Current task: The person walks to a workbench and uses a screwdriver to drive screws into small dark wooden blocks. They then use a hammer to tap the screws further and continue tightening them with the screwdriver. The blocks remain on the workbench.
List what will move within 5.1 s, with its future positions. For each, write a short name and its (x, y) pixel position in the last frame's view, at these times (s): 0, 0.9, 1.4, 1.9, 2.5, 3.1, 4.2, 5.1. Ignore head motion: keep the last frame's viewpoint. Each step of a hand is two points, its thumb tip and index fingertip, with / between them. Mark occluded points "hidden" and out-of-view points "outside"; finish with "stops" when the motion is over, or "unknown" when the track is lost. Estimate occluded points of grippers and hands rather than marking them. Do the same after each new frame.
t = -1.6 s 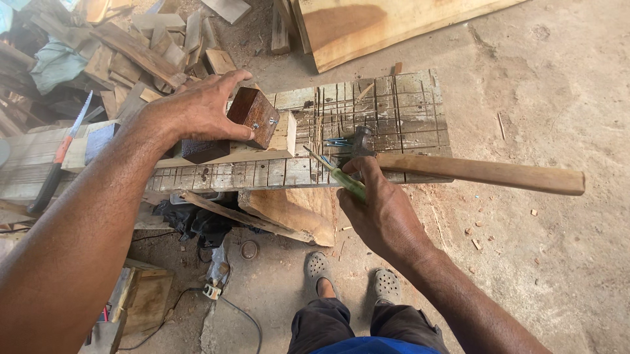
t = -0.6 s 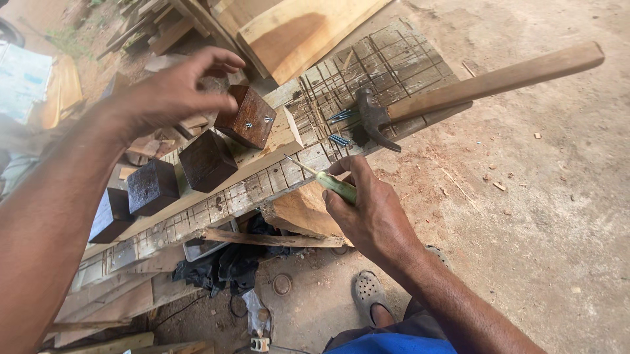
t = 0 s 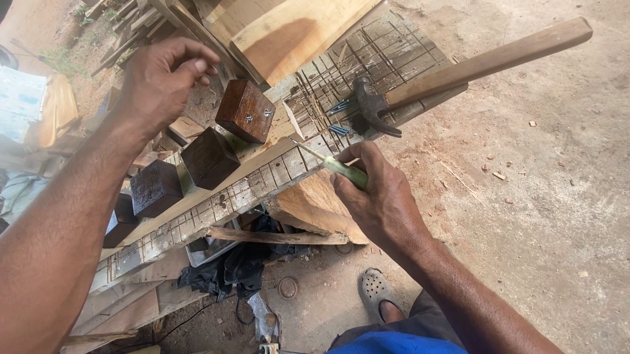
green-handled screwdriver: (332, 163) (324, 164) (311, 140) (301, 129) (300, 128) (299, 131) (291, 126) (286, 126)
left hand: (208, 65)/(208, 69) (237, 134)/(209, 75) (231, 145)/(242, 76) (231, 104)/(226, 65) (224, 141)/(240, 80) (221, 137)/(240, 80) (224, 137)/(244, 80) (227, 136)/(245, 80)
right hand: (338, 179)/(344, 165) (328, 181)/(339, 165) (323, 151)/(322, 142) (312, 139)/(313, 128) (310, 137)/(311, 126) (318, 138)/(321, 130) (304, 128)/(314, 135) (296, 129)/(310, 133)

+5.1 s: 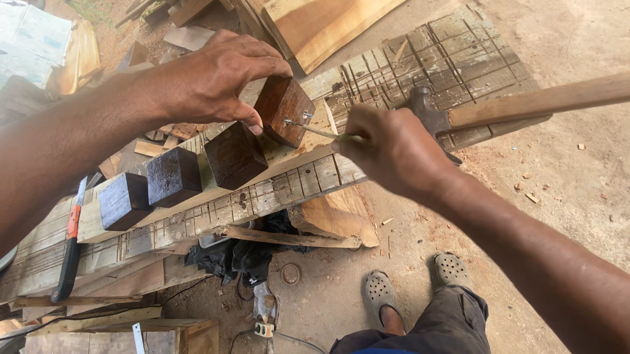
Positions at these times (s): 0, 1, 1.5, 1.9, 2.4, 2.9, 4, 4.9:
green-handled screwdriver: (329, 136) (330, 139) (332, 141) (333, 144) (332, 145) (332, 148) (329, 156) (327, 157)
dark reddish wooden block with two screws: (285, 110) (283, 113) (283, 114) (283, 115) (282, 115) (281, 118) (280, 120) (277, 125)
left hand: (259, 135)/(288, 72) (257, 136)/(286, 75) (257, 137)/(285, 75) (258, 138)/(287, 75) (257, 139)/(286, 79) (256, 141)/(286, 81) (253, 144)/(284, 83) (251, 146)/(283, 90)
right hand: (341, 141)/(356, 148) (340, 146)/(350, 143) (343, 148)/(354, 151) (341, 148)/(348, 156) (337, 148)/(345, 153) (339, 153)/(344, 158) (332, 165)/(341, 164) (328, 163)/(336, 167)

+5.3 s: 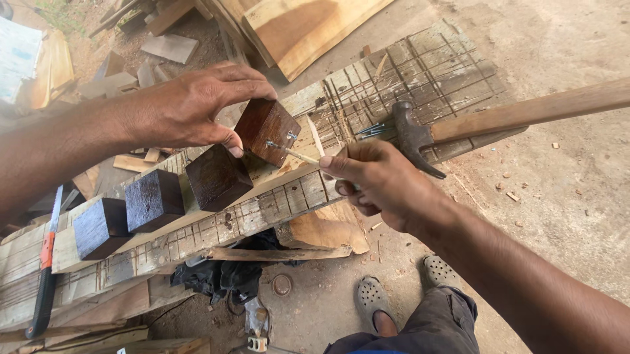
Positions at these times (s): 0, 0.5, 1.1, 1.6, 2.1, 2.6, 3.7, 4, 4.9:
green-handled screwdriver: (316, 163) (314, 167) (311, 165) (317, 172) (316, 174) (314, 171) (305, 179) stops
dark reddish wooden block with two screws: (268, 131) (266, 133) (266, 136) (264, 137) (263, 139) (262, 140) (258, 146) stops
left hand: (240, 154)/(271, 95) (238, 156)/(269, 96) (237, 160)/(272, 97) (235, 160)/(267, 101) (234, 160)/(268, 100) (232, 162)/(265, 101) (229, 168)/(261, 110) stops
right hand: (328, 166)/(335, 181) (323, 170)/(329, 185) (326, 167)/(335, 174) (316, 181)/(330, 180) (322, 189)/(331, 177) (320, 180)/(329, 176) (304, 182)/(313, 185) (319, 190)/(325, 179) (313, 193)/(315, 185)

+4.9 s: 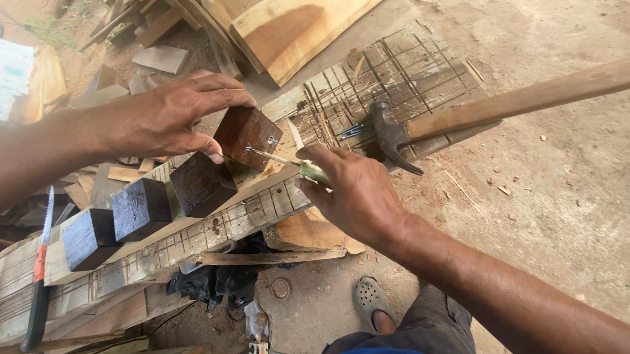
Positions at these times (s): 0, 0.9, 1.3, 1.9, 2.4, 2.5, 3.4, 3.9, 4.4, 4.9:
green-handled screwdriver: (300, 167) (296, 169) (285, 169) (286, 175) (282, 171) (292, 178) (284, 183) (279, 180) (262, 176) (258, 175)
dark reddish wooden block with two screws: (248, 137) (245, 139) (245, 140) (243, 142) (242, 144) (243, 145) (239, 147) (238, 150) stops
left hand: (221, 159)/(251, 100) (217, 160)/(249, 103) (216, 163)/(247, 104) (218, 167)/(246, 105) (217, 167)/(246, 109) (214, 167)/(246, 110) (214, 172)/(246, 115) (210, 170)/(242, 114) (211, 174)/(243, 116) (209, 173)/(244, 120)
right hand: (306, 178)/(308, 170) (293, 178)/(300, 175) (290, 176)/(292, 180) (288, 180)/(291, 181) (290, 178)/(294, 182) (291, 194)/(293, 178) (286, 193)/(283, 183) (282, 197)/(273, 172) (286, 197)/(269, 175) (275, 196)/(264, 177)

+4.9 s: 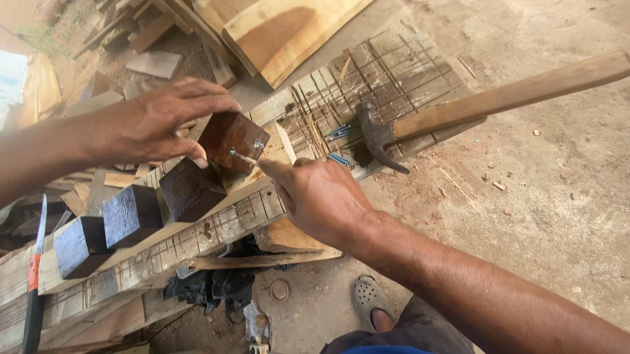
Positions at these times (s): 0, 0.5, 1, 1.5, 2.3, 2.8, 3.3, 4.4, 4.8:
green-handled screwdriver: (258, 163) (265, 170) (258, 170) (264, 180) (268, 188) (264, 190) (255, 184) (266, 197) (355, 233)
dark reddish wooden block with two screws: (234, 142) (232, 143) (231, 144) (230, 151) (229, 151) (229, 154) (229, 155) (226, 155) (242, 152)
left hand: (208, 164)/(242, 109) (206, 167)/(236, 107) (205, 168)/(236, 109) (200, 169)/(235, 115) (198, 175)/(234, 116) (200, 174)/(238, 119) (198, 177)/(234, 119) (198, 178)/(233, 126) (236, 188)/(253, 129)
right hand: (275, 184)/(264, 166) (279, 187)/(269, 176) (277, 189)/(272, 178) (262, 192)/(251, 178) (271, 202)/(267, 186) (265, 196)/(258, 189) (271, 205)/(261, 185) (283, 217)/(287, 207) (352, 250)/(357, 239)

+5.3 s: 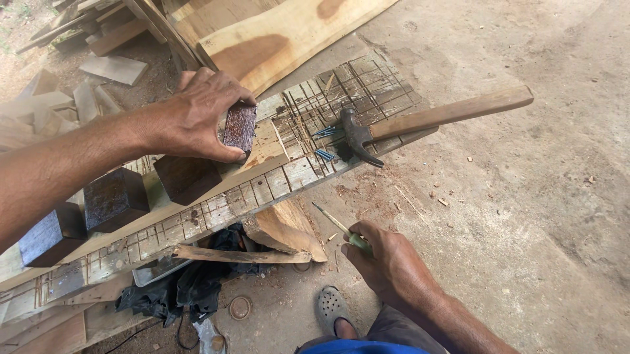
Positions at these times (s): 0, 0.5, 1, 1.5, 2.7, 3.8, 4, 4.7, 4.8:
green-handled screwdriver: (349, 234) (341, 237) (334, 217) (332, 224) (335, 213) (287, 178) (285, 177) stops
dark reddish wooden block with two screws: (239, 130) (241, 119) (237, 121) (240, 125) (236, 126) (227, 131) stops
left hand: (238, 165)/(249, 108) (243, 154)/(250, 78) (244, 156)/(239, 76) (237, 136)/(223, 92) (225, 139)/(228, 90) (190, 146)/(237, 99) stops
right hand: (344, 251)/(348, 239) (339, 255)/(342, 245) (329, 232)/(334, 226) (326, 238)/(330, 235) (336, 225)/(337, 215) (288, 188)/(289, 178) stops

